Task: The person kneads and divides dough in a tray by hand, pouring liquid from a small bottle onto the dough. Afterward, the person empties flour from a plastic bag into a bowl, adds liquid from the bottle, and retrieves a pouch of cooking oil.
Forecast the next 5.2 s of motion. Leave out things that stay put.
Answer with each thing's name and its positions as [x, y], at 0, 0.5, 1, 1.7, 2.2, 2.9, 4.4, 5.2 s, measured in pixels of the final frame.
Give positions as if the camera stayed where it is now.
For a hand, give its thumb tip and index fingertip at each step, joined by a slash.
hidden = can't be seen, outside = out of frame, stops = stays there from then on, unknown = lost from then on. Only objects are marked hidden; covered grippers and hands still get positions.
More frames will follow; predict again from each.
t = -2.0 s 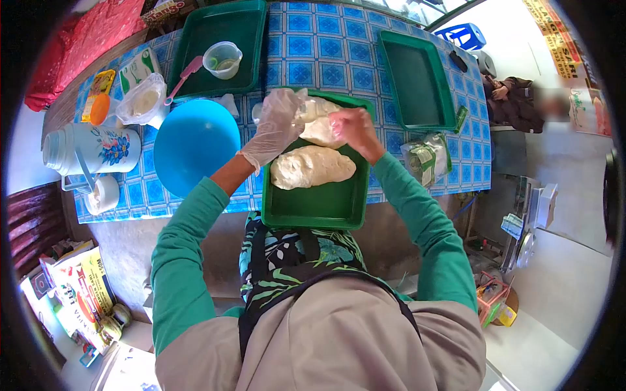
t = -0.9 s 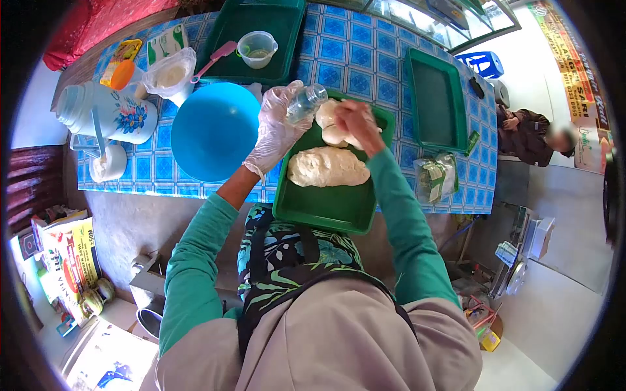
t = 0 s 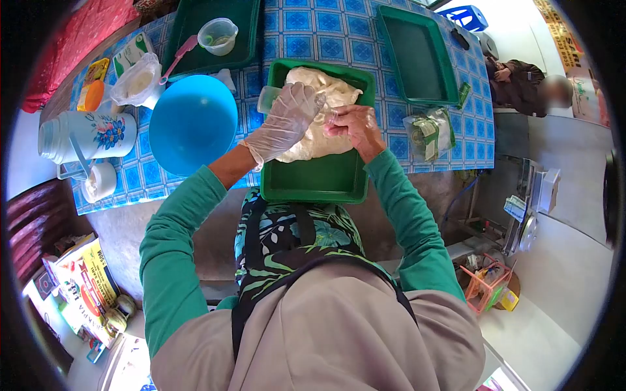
small clear bottle: [287, 102] [282, 104] [222, 59] [210, 66] [171, 45] [177, 50] [189, 54] [189, 54]
lump of dough: [315, 146] [315, 146] [312, 135] [305, 135] [311, 137] [316, 136] [330, 158] [329, 146]
left hand: [304, 114]/[317, 97] [304, 114]/[310, 97] [242, 69]/[217, 46] [234, 71]/[204, 51] [191, 40]/[171, 36] [195, 43]/[182, 52] [302, 150]/[293, 132] [315, 121]/[306, 130]
right hand: [334, 116]/[330, 111] [332, 118]/[329, 113] [291, 145]/[281, 136] [326, 137]/[323, 139] [329, 130]/[332, 128] [323, 128]/[335, 108] [318, 169]/[323, 159] [328, 127]/[335, 133]

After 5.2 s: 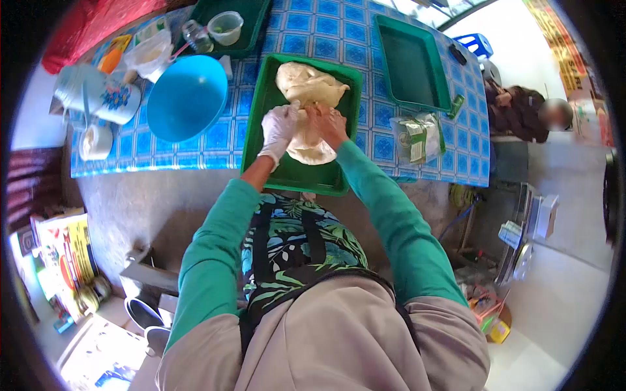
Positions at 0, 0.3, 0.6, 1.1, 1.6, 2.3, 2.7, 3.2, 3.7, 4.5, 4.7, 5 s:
lump of dough: [310, 135] [304, 160] [296, 144] [294, 144] [311, 121] [308, 129] [306, 122] [317, 117] [304, 110] [311, 138] stops
lump of dough: [310, 84] [310, 84] [310, 84] [310, 84] [310, 84] [310, 84] [310, 84] [310, 84] [310, 84] [314, 95] [316, 95] [314, 85]
left hand: [297, 105]/[288, 115] [295, 132]/[285, 132] [282, 109]/[277, 116] [303, 127]/[291, 125] [284, 104]/[287, 119] [302, 105]/[298, 111] [309, 120]/[279, 118] [323, 124]/[312, 123] [305, 124]/[298, 109] [310, 91]/[306, 86] [312, 106]/[311, 94] [310, 90]/[307, 81]
right hand: [308, 111]/[316, 121] [304, 135]/[309, 139] [292, 116]/[298, 119] [314, 156]/[310, 144] [318, 125]/[319, 121] [318, 100]/[322, 102] [318, 133]/[317, 113] [338, 135]/[332, 120] [313, 103]/[320, 104] [318, 102]/[318, 96] [320, 113]/[314, 103] [317, 91]/[317, 86]

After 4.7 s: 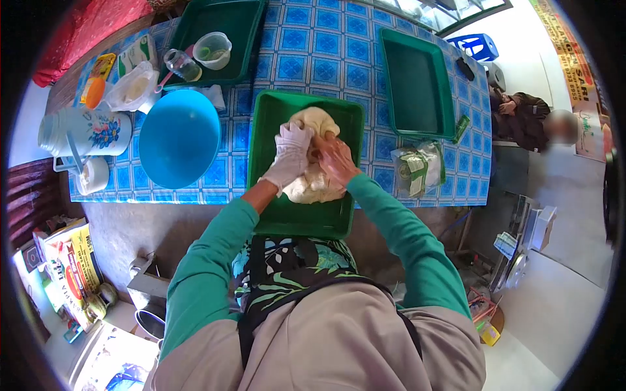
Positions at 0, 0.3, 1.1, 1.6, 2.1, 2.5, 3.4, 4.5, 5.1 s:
lump of dough: [315, 130] [313, 116] [311, 143] [304, 132] [318, 150] [308, 121] [306, 126] [317, 138] [312, 131]
left hand: [310, 144]/[310, 130] [308, 124]/[305, 112] [299, 149]/[296, 138] [276, 133]/[283, 124] [287, 148]/[277, 128] [280, 133]/[270, 115] [296, 124]/[294, 112] [263, 152]/[251, 131] [261, 160]/[251, 146]
right hand: [319, 153]/[313, 143] [316, 127]/[316, 120] [310, 163]/[309, 158] [328, 127]/[330, 125] [321, 165]/[317, 159] [297, 120]/[299, 112] [304, 127]/[305, 121] [320, 146]/[320, 131] [301, 128]/[303, 124]

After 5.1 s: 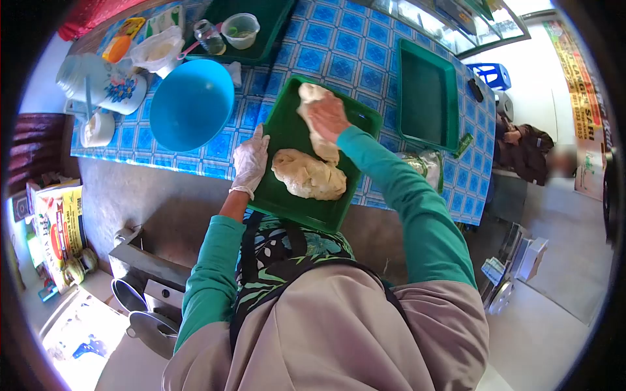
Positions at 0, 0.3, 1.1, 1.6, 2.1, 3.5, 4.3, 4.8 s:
lump of dough: [309, 175] [309, 175] [303, 134] [284, 173] [282, 161] [297, 162] [293, 145] [280, 148]
lump of dough: [321, 120] [350, 135] [351, 142] stops
green plastic tray: [311, 152] [312, 155] [306, 152] [309, 151] [307, 153] [310, 139] stops
left hand: [267, 138]/[259, 124] [267, 137]/[259, 123] [269, 125]/[266, 118] [271, 122]/[267, 118] [272, 122]/[269, 117] [279, 101]/[276, 89] [279, 99]/[276, 93] [242, 140]/[236, 130]
right hand: [311, 115]/[313, 112] [355, 131]/[358, 130] [297, 134]/[301, 112] [286, 198]/[277, 193] [284, 166]/[275, 150] [313, 187]/[304, 162] [294, 161]/[299, 144] [263, 158]/[253, 144]

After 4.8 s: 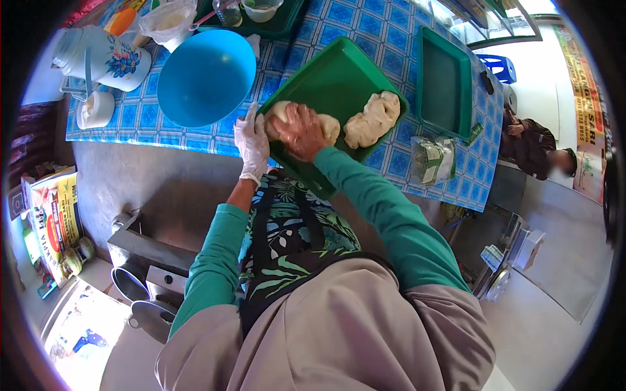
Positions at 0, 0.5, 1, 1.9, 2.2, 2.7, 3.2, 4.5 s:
lump of dough: [301, 125] [315, 146] [304, 138] [319, 127] stops
lump of dough: [373, 120] [373, 120] [373, 120] [373, 120] [379, 122] [383, 108] [375, 109] [384, 110]
green plastic tray: [334, 114] [341, 110] [339, 107] [343, 108] stops
left hand: [262, 116]/[256, 105] [278, 81]/[274, 76] stops
right hand: [285, 135]/[274, 120] [333, 160]/[317, 142] [304, 147]/[285, 136] [322, 118]/[325, 94] [369, 131]/[381, 102] [372, 118]/[387, 111] [350, 102]/[349, 85] [356, 100]/[367, 72]

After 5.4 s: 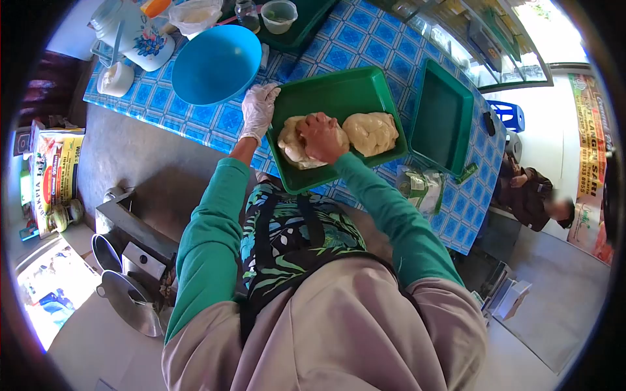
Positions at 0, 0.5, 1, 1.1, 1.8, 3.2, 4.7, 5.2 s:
lump of dough: [309, 142] [323, 142] [309, 134] [311, 135] [317, 141] [325, 155] stops
clear plastic measuring cup: [279, 17] [279, 17] [279, 17] [279, 17] [279, 17] [279, 17] [280, 13] [251, 52]
left hand: [278, 90]/[274, 85] [278, 91]/[275, 86] [277, 90]/[274, 87] [278, 90]/[275, 87] [276, 92]/[274, 88] [274, 94]/[268, 88] [150, 101]/[152, 96] [200, 112]/[189, 83]
right hand: [304, 145]/[303, 139] [313, 147]/[309, 136] [305, 160]/[294, 132] [308, 156]/[294, 123] [320, 159]/[325, 132] [352, 120]/[352, 115] [278, 29]/[283, 24] [244, 76]/[256, 72]

